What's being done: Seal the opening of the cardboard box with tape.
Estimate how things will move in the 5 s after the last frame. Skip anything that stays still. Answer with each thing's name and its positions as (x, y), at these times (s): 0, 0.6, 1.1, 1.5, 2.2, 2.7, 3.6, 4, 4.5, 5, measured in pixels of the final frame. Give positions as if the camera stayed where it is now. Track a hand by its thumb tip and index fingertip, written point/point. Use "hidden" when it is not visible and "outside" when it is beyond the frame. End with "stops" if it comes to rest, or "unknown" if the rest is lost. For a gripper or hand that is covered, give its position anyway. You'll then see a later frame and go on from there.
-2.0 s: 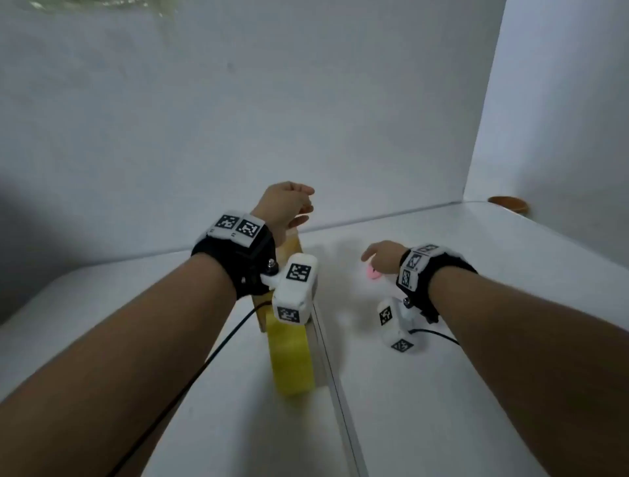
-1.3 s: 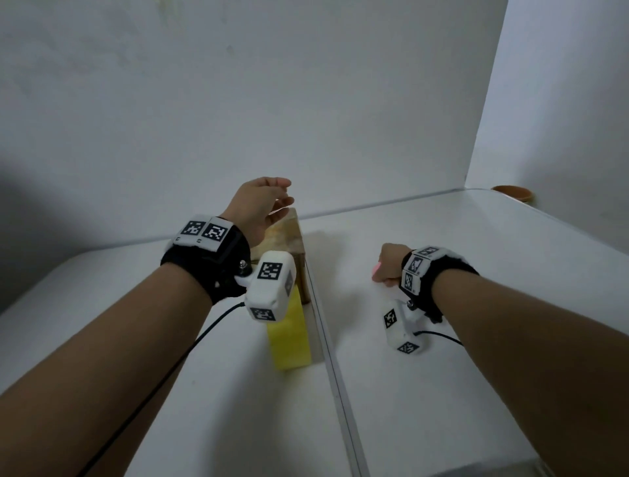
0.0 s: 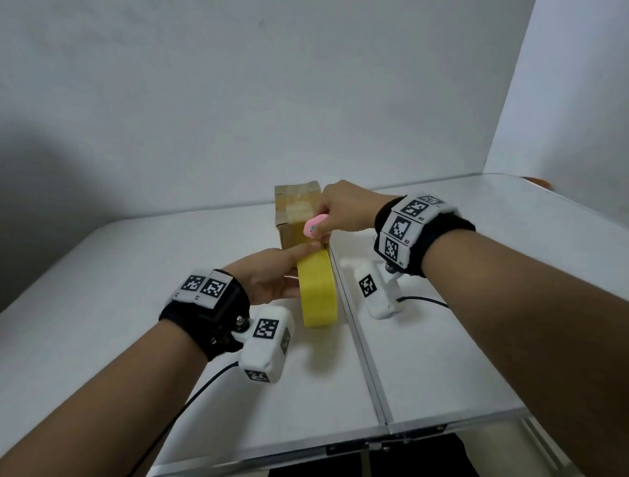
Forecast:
yellow tape roll: (317, 287) (315, 294) (315, 299) (316, 299) (310, 300) (306, 300) (288, 302) (281, 299) (252, 275) (248, 257)
small pink cutter: (316, 226) (314, 239) (311, 242) (309, 244) (310, 246) (314, 243) (319, 247) (306, 224) (297, 193) (296, 202)
small cardboard box: (299, 218) (299, 218) (299, 218) (299, 218) (292, 217) (293, 218) (291, 226) (292, 227) (297, 233) (298, 235)
left hand: (321, 245)/(325, 260) (320, 253)/(310, 257) (319, 259)/(327, 268) (324, 259)/(330, 270) (321, 260)/(327, 268) (318, 261)/(325, 267) (299, 262)/(307, 269) (290, 271)/(303, 263) (256, 242)/(265, 238) (239, 228)/(253, 219)
right hand: (314, 231)/(326, 234) (311, 248)/(315, 245) (310, 247)/(314, 244) (312, 249)/(313, 248) (311, 250)/(317, 245) (315, 244)/(326, 246) (328, 244)/(331, 240) (304, 231)/(315, 234) (297, 191)/(301, 182) (292, 197)/(303, 209)

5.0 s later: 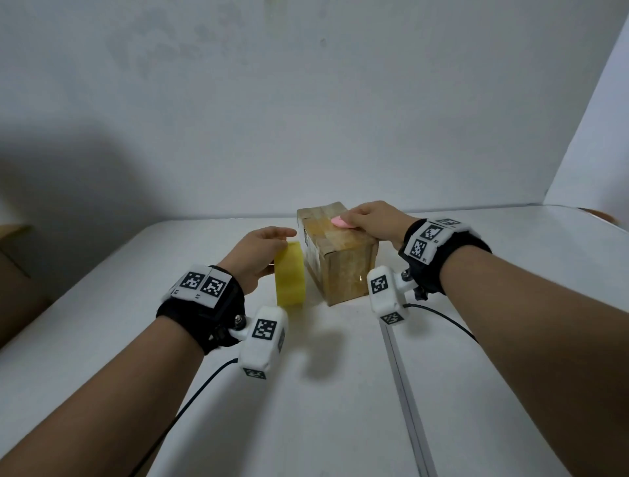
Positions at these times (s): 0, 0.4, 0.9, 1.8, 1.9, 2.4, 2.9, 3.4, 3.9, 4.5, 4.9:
yellow tape roll: (289, 274) (291, 274) (289, 280) (287, 279) (288, 278) (288, 277) (288, 277) (287, 277) (289, 276) (277, 275) (255, 260)
small cardboard box: (337, 254) (330, 258) (330, 261) (330, 259) (330, 260) (329, 259) (328, 259) (328, 258) (329, 259) (322, 259) (318, 260)
left hand: (283, 244)/(297, 235) (313, 226)/(299, 226) (321, 242)/(315, 231) (320, 242)/(315, 229) (321, 241)/(315, 229) (319, 241)/(314, 229) (320, 241)/(314, 229) (319, 240)/(313, 228) (319, 241)/(313, 229) (285, 231)/(283, 218) (257, 218)/(269, 202)
right hand: (338, 217)/(348, 229) (333, 224)/(343, 227) (333, 267)/(345, 265) (337, 299)/(347, 270) (330, 284)/(338, 274) (328, 294)/(341, 275) (323, 289)/(338, 265) (335, 274)/(347, 269) (340, 291)/(346, 256) (343, 289)/(350, 266) (320, 285)/(341, 262)

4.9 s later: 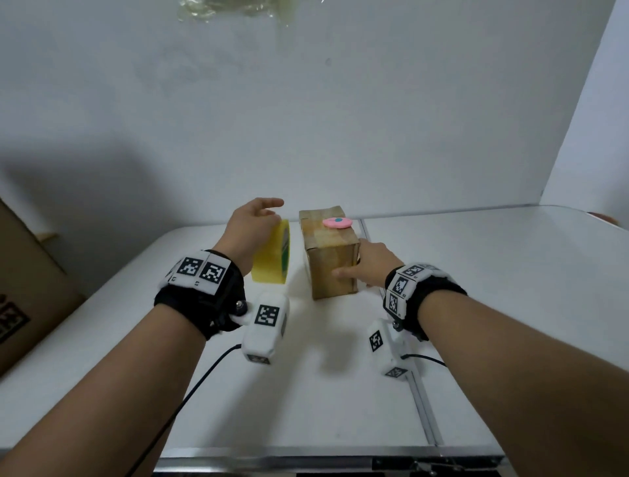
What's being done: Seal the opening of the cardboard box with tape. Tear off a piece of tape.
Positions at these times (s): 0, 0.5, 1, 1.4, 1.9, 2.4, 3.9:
yellow tape roll: (272, 254) (337, 222) (419, 266) (420, 275) (416, 280) (419, 278) (423, 280)
small cardboard box: (329, 253) (343, 236) stops
left hand: (274, 215)/(284, 202) (349, 173)/(352, 156) (425, 229)/(419, 214) (426, 244)/(420, 226) (422, 247)/(405, 230) (424, 248)/(416, 239) (410, 237)/(405, 224)
right hand: (330, 277)/(349, 257) (386, 246)/(385, 249) (439, 196)/(424, 230) (428, 236)/(433, 241) (428, 241)/(428, 244) (428, 234)/(428, 238) (431, 235)/(435, 227)

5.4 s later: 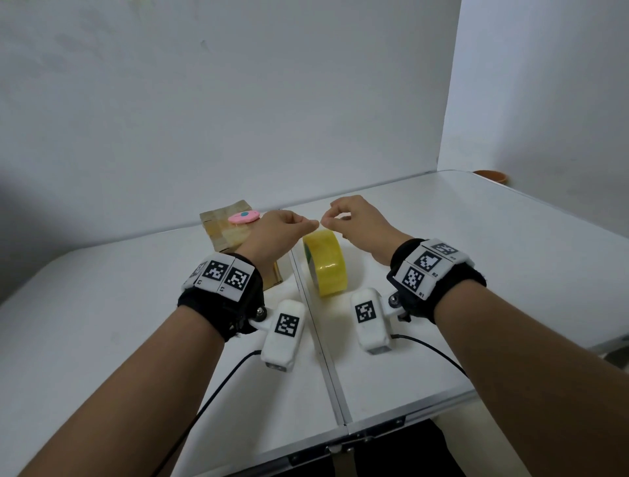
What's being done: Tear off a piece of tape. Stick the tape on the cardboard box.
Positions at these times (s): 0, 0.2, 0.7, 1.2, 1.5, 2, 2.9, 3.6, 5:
yellow tape roll: (325, 263) (324, 265) (327, 264) (329, 266) (335, 270) (334, 276) (340, 219) stops
left hand: (315, 219)/(313, 228) (314, 223)/(310, 227) (308, 226)/(306, 229) (311, 229)/(304, 227) (319, 235)/(306, 230) (320, 246)/(316, 240) (298, 185)/(309, 177) (280, 180)/(291, 169) (206, 216)/(219, 204)
right hand: (322, 218)/(323, 223) (320, 231)/(328, 213) (320, 246)/(325, 229) (321, 247)/(324, 232) (328, 254)/(324, 252) (323, 241)/(326, 250) (339, 226)/(345, 222) (313, 213)/(326, 206) (246, 220)/(249, 216)

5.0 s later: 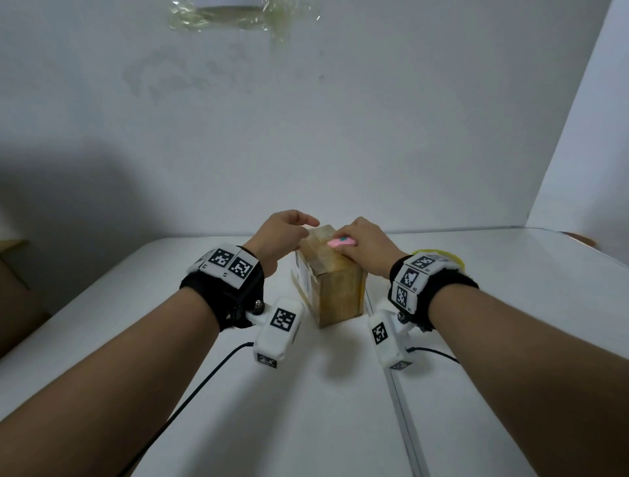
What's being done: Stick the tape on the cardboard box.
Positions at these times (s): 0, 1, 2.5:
small pink cutter: (342, 242) (424, 233) hidden
left hand: (303, 234)/(318, 225) (356, 229)/(362, 224) (396, 229)/(405, 225)
right hand: (336, 245)/(337, 240) (413, 236)/(417, 228) (419, 243)/(405, 246)

